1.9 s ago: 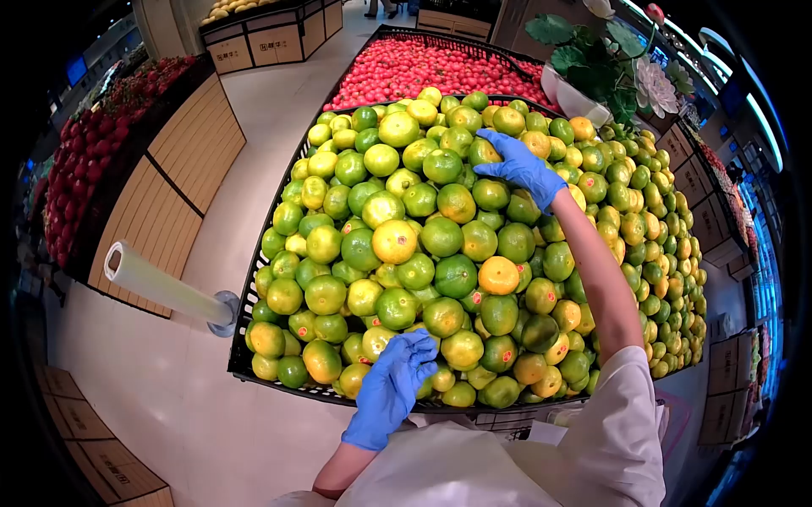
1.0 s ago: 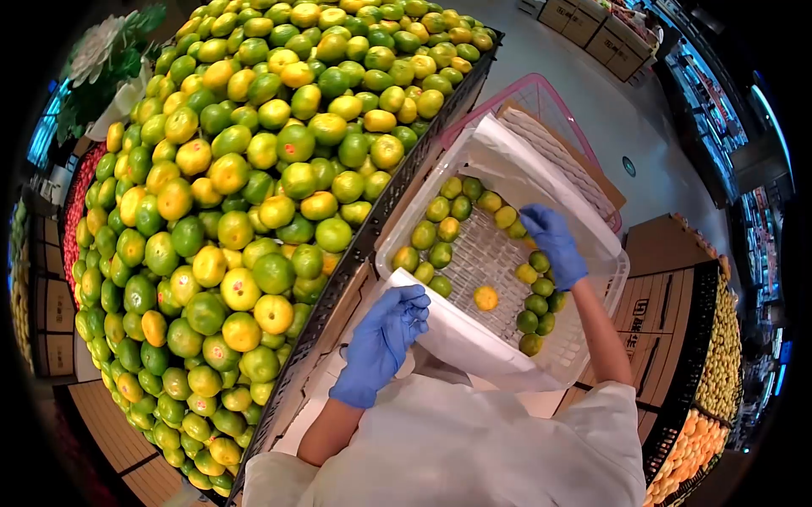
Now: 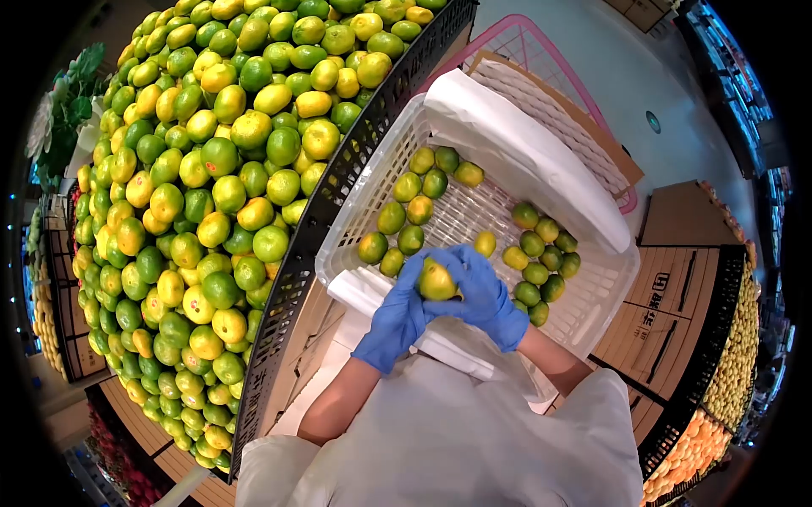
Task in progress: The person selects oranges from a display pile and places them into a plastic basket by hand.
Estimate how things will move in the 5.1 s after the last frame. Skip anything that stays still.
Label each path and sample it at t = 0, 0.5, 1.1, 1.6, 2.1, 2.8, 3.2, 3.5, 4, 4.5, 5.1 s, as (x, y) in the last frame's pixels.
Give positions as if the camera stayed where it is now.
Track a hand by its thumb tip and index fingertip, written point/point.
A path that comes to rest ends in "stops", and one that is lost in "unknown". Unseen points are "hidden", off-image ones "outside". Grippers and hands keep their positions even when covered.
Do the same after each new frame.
yellow orange: (436, 280) (357, 318) (409, 341) (373, 345) (350, 356) (245, 413) (187, 423) (181, 420) (186, 417) (166, 423) (177, 439)
yellow-green orange: (485, 243) (476, 263) (466, 285) (382, 299) (347, 310) (243, 360) (188, 380) (183, 378) (191, 373) (167, 363) (123, 331)
green orange: (411, 238) (411, 238) (411, 238) (406, 242) (437, 249) (231, 347) (122, 346) (78, 280) (84, 213) hidden hidden
left hand: (415, 264)/(433, 262) (345, 281)/(358, 288) (415, 298)/(437, 281) (348, 291)/(389, 283) (311, 316)/(351, 299) (196, 382)/(216, 362) (153, 407)/(155, 383) (148, 410)/(150, 383) (157, 413)/(156, 387) (139, 420)/(140, 396) (154, 438)/(152, 417)
right hand: (434, 289)/(445, 241) (468, 288)/(468, 270) (455, 301)/(461, 258) (409, 262)/(398, 229) (451, 237)/(428, 253) (244, 379)/(189, 343) (140, 365)/(95, 354) (93, 297)/(63, 293) (88, 225)/(73, 218) (147, 415)/(135, 413) (116, 372)/(105, 376)

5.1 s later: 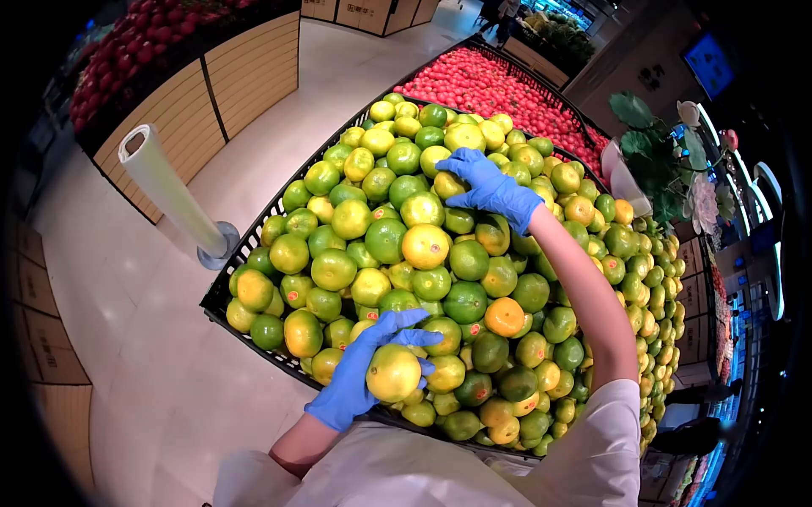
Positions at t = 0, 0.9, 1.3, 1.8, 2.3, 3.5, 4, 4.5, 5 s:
yellow orange: (393, 373) (380, 336) (372, 297) (407, 136) (523, 132) hidden hidden hidden hidden
yellow-green orange: (450, 181) (434, 203) (434, 203) (434, 203) hidden hidden hidden hidden hidden
golden orange with green patch: (514, 484) (514, 484) (514, 484) (514, 484) (514, 484) (514, 484) (512, 480) outside outside
dark green orange: (527, 487) (527, 487) (527, 487) (527, 487) (527, 487) (527, 487) (527, 487) (527, 487) (502, 501)
left hand: (388, 314)/(424, 317) (347, 299)/(385, 294) (391, 314)/(350, 252) (433, 150)/(417, 124) (521, 151)/(538, 129) (552, 497)/(564, 494) outside outside outside/(521, 506)
right hand: (450, 196)/(441, 156) (385, 373)/(359, 315) (375, 306)/(376, 276) (480, 285)/(473, 270) (557, 309)/(549, 298) outside (506, 479)/(522, 480) outside (501, 499)/(512, 500)

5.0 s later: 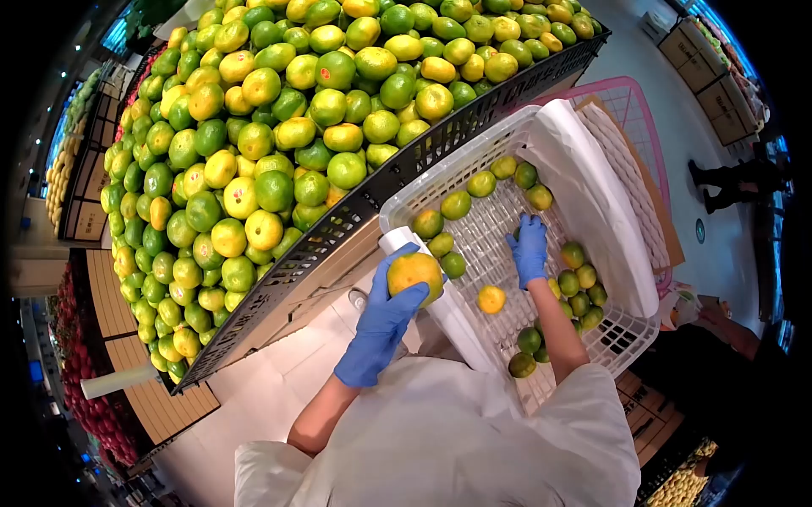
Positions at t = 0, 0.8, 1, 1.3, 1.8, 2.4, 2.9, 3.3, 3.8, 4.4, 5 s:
golden orange with green patch: (415, 276) (401, 279) (361, 294) (303, 309) (204, 306) (132, 304) (127, 292) (124, 278) (126, 279) (130, 281) (126, 287)
dark green orange: (521, 232) (446, 287) (406, 296) (346, 306) (237, 307) (152, 296) (150, 276) (142, 263) (145, 262) (146, 262) (138, 266)
yellow-green orange: (540, 196) (535, 194) (534, 197) (528, 212) (400, 223) (168, 185) (153, 125) (159, 132) (170, 147) (185, 104) (187, 74)
left hand: (426, 289)/(414, 250) (363, 257)/(444, 247) (323, 283)/(402, 261) (275, 303)/(340, 278) (190, 294)/(229, 283) (129, 299)/(143, 277) (126, 298)/(140, 267) (121, 288)/(140, 252) (123, 289)/(144, 252) (128, 290)/(144, 254) (124, 296)/(139, 258)
right hand: (509, 234)/(522, 220) (528, 200)/(548, 180) (518, 201)/(539, 185) (507, 206)/(525, 202) (378, 214)/(375, 191) (143, 237)/(115, 147) (100, 107)/(133, 115) (117, 112)/(134, 132) (145, 183)/(141, 124) (155, 107)/(166, 100) (166, 75)/(174, 63)

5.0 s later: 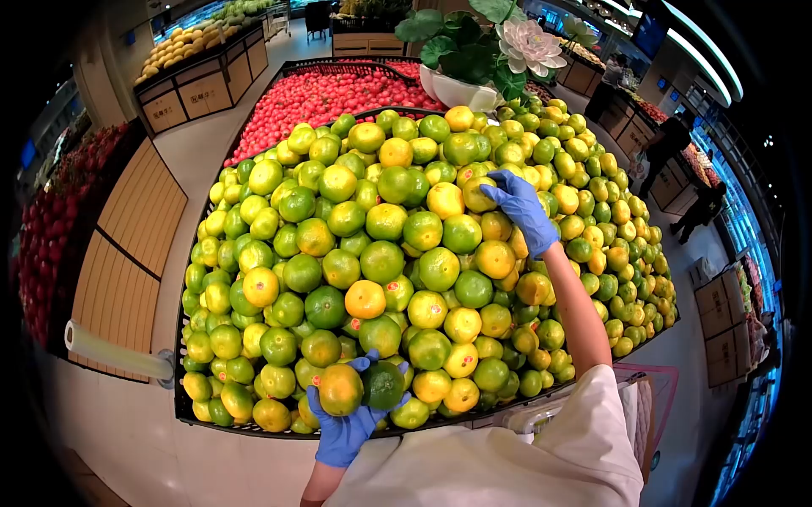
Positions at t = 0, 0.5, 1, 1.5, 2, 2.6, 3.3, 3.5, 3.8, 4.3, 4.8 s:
golden orange with green patch: (340, 389) (359, 383) (329, 373) (290, 402) (314, 412) (334, 409) (222, 272) (205, 248) (206, 233) (212, 272) (187, 281)
dark green orange: (382, 384) (402, 377) (444, 312) (468, 288) (450, 254) (379, 249) stops
left hand: (307, 382)/(365, 362) (318, 376)/(382, 339) (296, 370)/(338, 345) (261, 403)/(289, 375) (300, 414)/(312, 388) (302, 401)/(331, 380) (225, 413)/(249, 390) (202, 409)/(224, 389) (192, 402)/(210, 385) (188, 394)/(206, 379) (215, 394)/(239, 383)
right hand: (484, 187)/(487, 176) (400, 410)/(379, 354) (469, 309)/(405, 312) (444, 311)/(441, 286) (407, 295)/(425, 269) (342, 441)/(305, 392) (234, 292)/(215, 245) (219, 264)/(198, 232) (214, 248)/(201, 225) (215, 283)/(210, 266) (196, 247)/(197, 230)

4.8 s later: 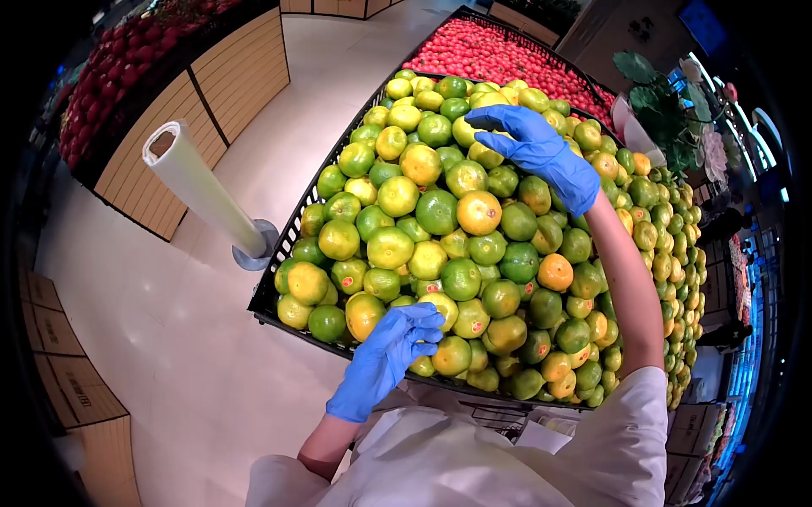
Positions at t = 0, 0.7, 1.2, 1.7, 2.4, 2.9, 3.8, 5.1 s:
green orange with yellow patch: hidden (576, 455) (563, 458) (575, 477) (581, 480) (591, 478) (567, 456) (541, 390)
yellow-green orange: hidden (576, 428) (576, 428) (576, 428) (584, 461) (599, 466) (582, 434) (553, 346)
yellow-green orange: hidden (588, 430) (588, 430) (588, 430) (588, 430) (588, 429) (618, 465) (646, 336)
left hand: (396, 313)/(428, 307) (598, 435)/(593, 442) (591, 461)/(583, 459) (589, 465)/(584, 478) (602, 465)/(588, 469) (614, 466)/(601, 458) (596, 438)/(590, 422) (563, 344)/(556, 328)
right hand: (479, 140)/(470, 120) (599, 470)/(597, 467) (553, 458)/(568, 452) (579, 438)/(577, 437) (590, 469)/(590, 456) (585, 433)/(594, 438) (623, 478)/(623, 454) (669, 341)/(650, 313)

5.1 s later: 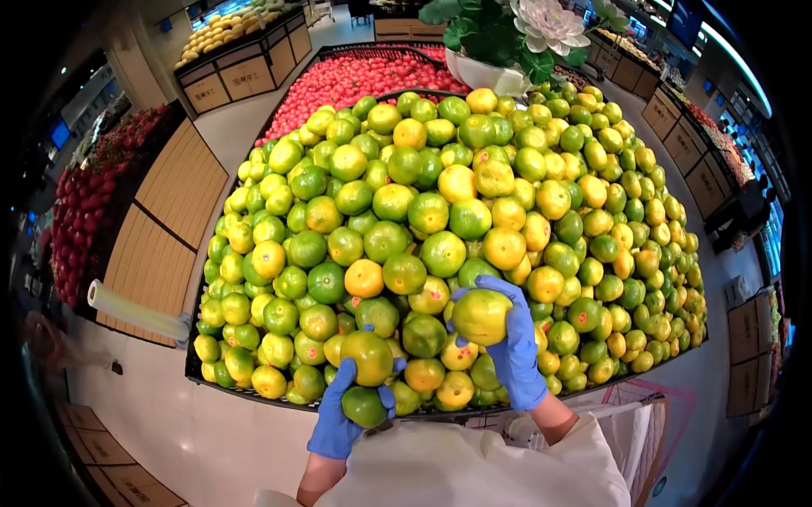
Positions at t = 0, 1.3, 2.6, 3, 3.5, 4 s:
green orange with yellow patch: (364, 406) (334, 349) (307, 310) (337, 263) (364, 173) hidden
yellow-green orange: (365, 357) (321, 295) hidden hidden hidden hidden
left hand: (339, 356)/(365, 338) (306, 292)/(350, 295) (293, 283)/(327, 277) (291, 311)/(333, 303) (274, 338)/(296, 336) (325, 350)/(349, 361)
right hand: (512, 314)/(484, 281) (332, 336)/(298, 282) (309, 328)/(279, 280) (341, 289)/(311, 245) (364, 194)/(347, 154) (498, 322)/(490, 288)

